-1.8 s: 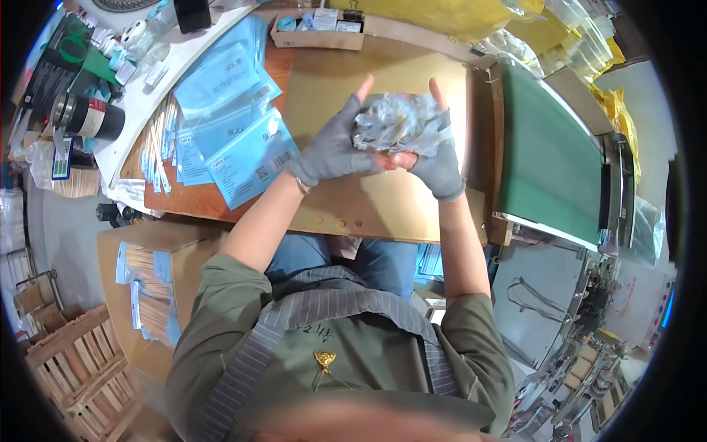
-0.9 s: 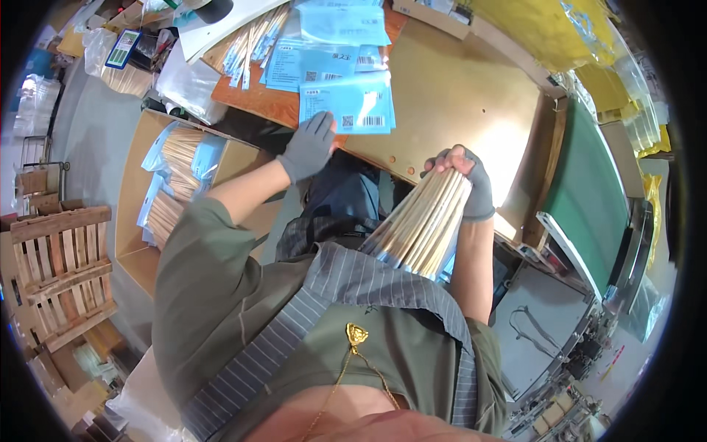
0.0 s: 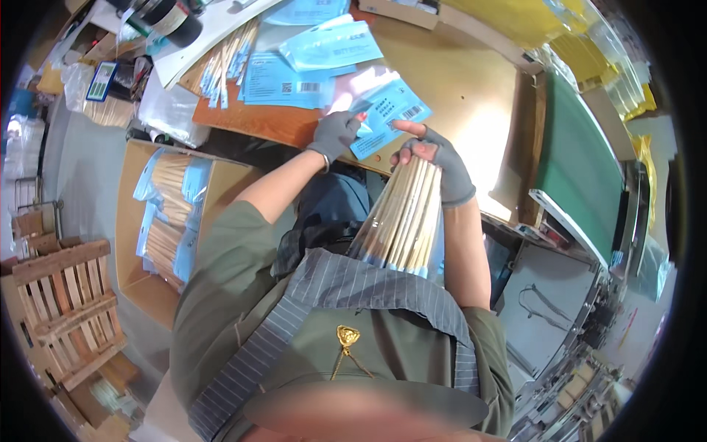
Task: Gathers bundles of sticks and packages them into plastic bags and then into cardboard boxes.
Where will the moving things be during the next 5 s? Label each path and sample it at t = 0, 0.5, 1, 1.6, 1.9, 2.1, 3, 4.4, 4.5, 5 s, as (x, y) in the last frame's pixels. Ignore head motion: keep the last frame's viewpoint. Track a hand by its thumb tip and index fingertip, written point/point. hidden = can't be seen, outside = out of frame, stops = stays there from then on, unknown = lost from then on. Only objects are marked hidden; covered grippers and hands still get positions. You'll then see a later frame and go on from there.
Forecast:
bundle of wrapped sticks: (405, 215) (400, 207) (397, 223) (458, 107) (419, 116) (104, 182) hidden hidden hidden hidden
blue plastic bag: (362, 88) (374, 83) (422, 133) (460, 100) (385, 93) (113, 138) (190, 223) hidden hidden hidden
cardboard box of packed sticks: (177, 221) (177, 221) (177, 221) (177, 221) (177, 221) (177, 221) (178, 232) (191, 224) (184, 225) (149, 238)
left hand: (363, 127)/(350, 131) (382, 129)/(373, 129) (388, 205)/(397, 199) (469, 43)/(460, 34) (303, 124)/(300, 117) (81, 218)/(91, 205) (197, 309)/(206, 316) (145, 263)/(150, 261) (140, 259)/(144, 258) (115, 219)/(118, 215)
right hand: (421, 148)/(397, 126) (408, 143)/(387, 126) (410, 178)/(400, 169) (505, 73)/(504, 69) outside (68, 79)/(65, 94) (223, 204)/(235, 192) (237, 306)/(250, 311) (223, 308)/(236, 313) (150, 306)/(155, 310)

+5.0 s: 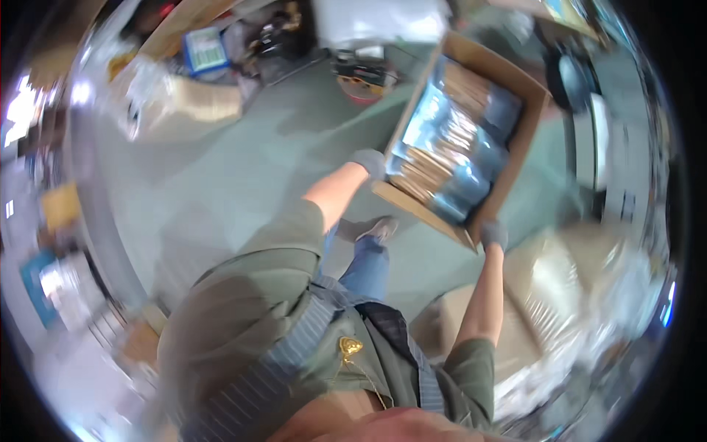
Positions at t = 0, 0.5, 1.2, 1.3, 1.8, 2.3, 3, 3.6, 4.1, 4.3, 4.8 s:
cardboard box of packed sticks: (458, 141) (392, 202) (244, 242) (226, 239) (170, 219) (126, 203) (90, 159) (92, 135) (100, 134) (106, 129) (92, 137)
left hand: (379, 172)/(372, 171) (320, 178)/(318, 171) (204, 205)/(210, 198) (189, 204)/(195, 195) (146, 190)/(151, 185) (113, 171)/(117, 168) (100, 123)/(104, 122) (100, 93)/(103, 88) (100, 86)/(105, 80) (100, 95)/(104, 88) (102, 148)/(106, 140)
right hand: (482, 221)/(482, 225) (367, 274)/(369, 279) (228, 281)/(231, 285) (215, 279)/(217, 283) (169, 260)/(175, 264) (129, 232)/(132, 238) (90, 172)/(92, 175) (86, 122)/(87, 123) (76, 165)/(75, 162) (72, 182)/(72, 180) (81, 275)/(86, 280)

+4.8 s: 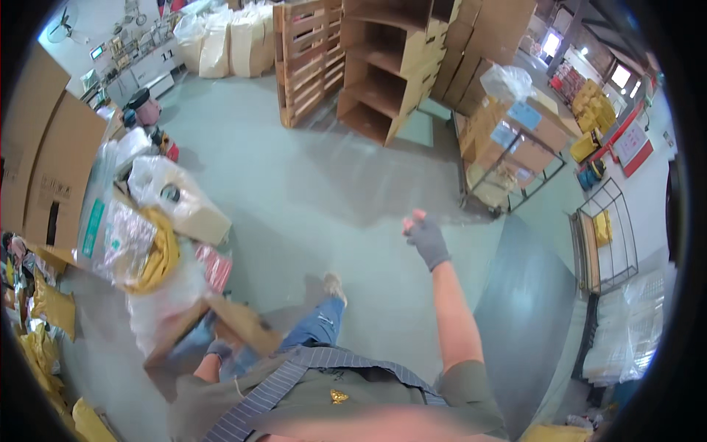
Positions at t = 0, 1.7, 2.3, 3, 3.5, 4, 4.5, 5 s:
empty cardboard box: hidden hidden (186, 33) (168, 126) (167, 119) (163, 116) (160, 111) (146, 110)
bundle of wrapped sticks: hidden hidden hidden hidden hidden (94, 121) (94, 121) (97, 136)

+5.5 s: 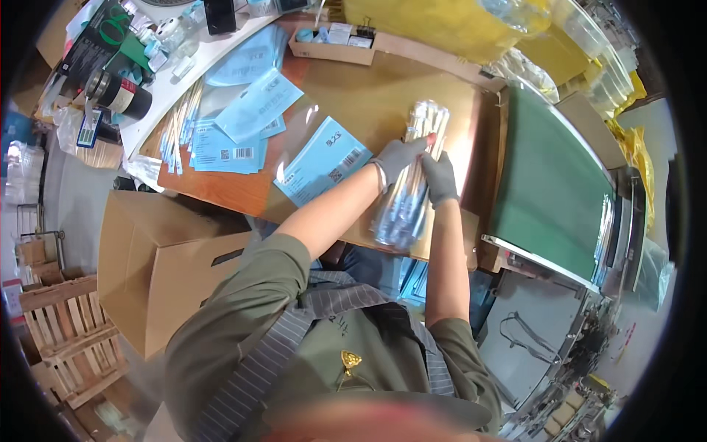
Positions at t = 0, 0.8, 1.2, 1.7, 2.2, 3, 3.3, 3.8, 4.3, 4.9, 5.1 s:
bundle of wrapped sticks: (412, 177) (372, 260) (373, 283) (353, 275) (341, 264) (339, 282) (320, 170) (280, 230) (112, 296) (228, 239) (217, 231)
blue plastic bag: (296, 135) (296, 135) (294, 143) (300, 144) (290, 156) (307, 235) (330, 179) (269, 247) (113, 299) (231, 240) (219, 232)
left hand: (428, 138)/(425, 148) (382, 242)/(401, 235) (322, 195)/(319, 181) (315, 184)/(305, 181) (320, 192)/(319, 187) (304, 292)/(316, 285) (272, 148)/(278, 132) (245, 266)/(274, 220) (101, 301)/(111, 287) (236, 256)/(235, 257) (211, 257)/(219, 256)
right hand: (419, 151)/(424, 147) (381, 219)/(383, 185) (402, 237)/(397, 237) (366, 221)/(358, 222) (340, 207)/(330, 189) (354, 290)/(360, 275) (396, 174)/(388, 168) (232, 294)/(216, 291) (180, 262)/(173, 258) (210, 272)/(209, 267) (202, 270)/(193, 261)

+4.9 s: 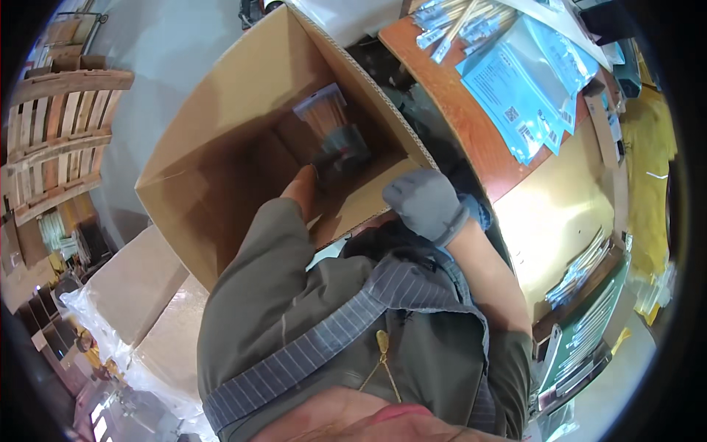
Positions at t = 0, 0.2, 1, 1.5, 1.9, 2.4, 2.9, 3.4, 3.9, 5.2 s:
empty cardboard box: (282, 149) (303, 132) (331, 145) stops
bundle of wrapped sticks: (329, 127) (352, 124) hidden hidden hidden hidden hidden hidden hidden hidden
blue plastic bag: (331, 130) (354, 127) hidden hidden hidden hidden hidden hidden hidden hidden
bundle of wrapped sticks: (579, 271) (579, 271) (580, 248) (578, 223) stops
left hand: (328, 151)/(322, 150) (325, 147)/(333, 152) (557, 200)/(559, 180) (562, 192)/(574, 171) (563, 185)/(572, 164) (564, 175)/(570, 151) (563, 185)/(569, 161) (563, 193)/(571, 171) (559, 189)/(570, 168) (557, 207)/(574, 186)
right hand: (391, 206)/(393, 200) (388, 202)/(382, 182) (578, 238)/(584, 252) (542, 251)/(553, 254) (531, 251)/(544, 254) (529, 240)/(545, 244) (528, 249)/(543, 253) (530, 257)/(544, 260) (531, 258)/(544, 261) (593, 307)/(595, 309)

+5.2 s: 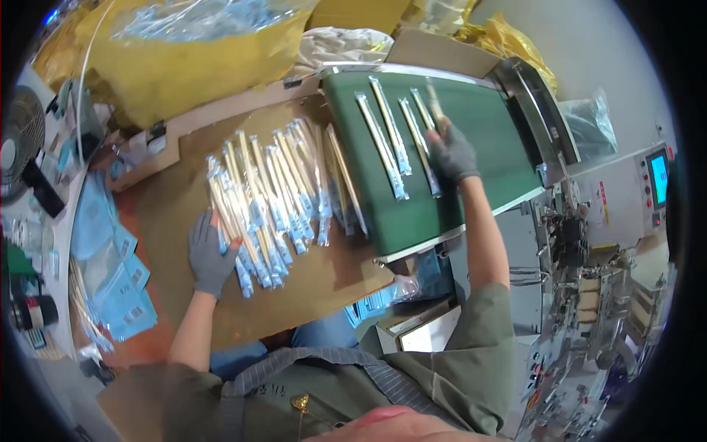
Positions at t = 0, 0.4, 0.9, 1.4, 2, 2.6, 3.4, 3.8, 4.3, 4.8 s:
bundle of wrapped sticks: (271, 199) (280, 201) (213, 199) (211, 307) (247, 377) (253, 361) (261, 372) (177, 316) (202, 288) (180, 376)
blue plastic bag: (108, 265) (108, 265) (108, 265) (108, 265) (112, 275) (162, 299) (212, 357) (196, 272) (204, 247) (191, 357)
left hand: (240, 238)/(216, 211) (227, 197)/(220, 195) (221, 232)/(193, 182) (225, 329)/(209, 282) (131, 314)/(125, 308) (204, 301)/(210, 292) (217, 365)/(215, 349) (103, 295)/(137, 295) (126, 297)/(172, 286) (134, 330)/(166, 329)
right hand: (434, 135)/(445, 122) (298, 149)/(335, 139) (203, 213)/(217, 167) (188, 327)/(177, 261) (210, 338)/(219, 339) (212, 328)/(200, 315) (265, 342)/(267, 339) (200, 284)/(189, 283) (211, 206)/(206, 205) (200, 410)/(193, 409)

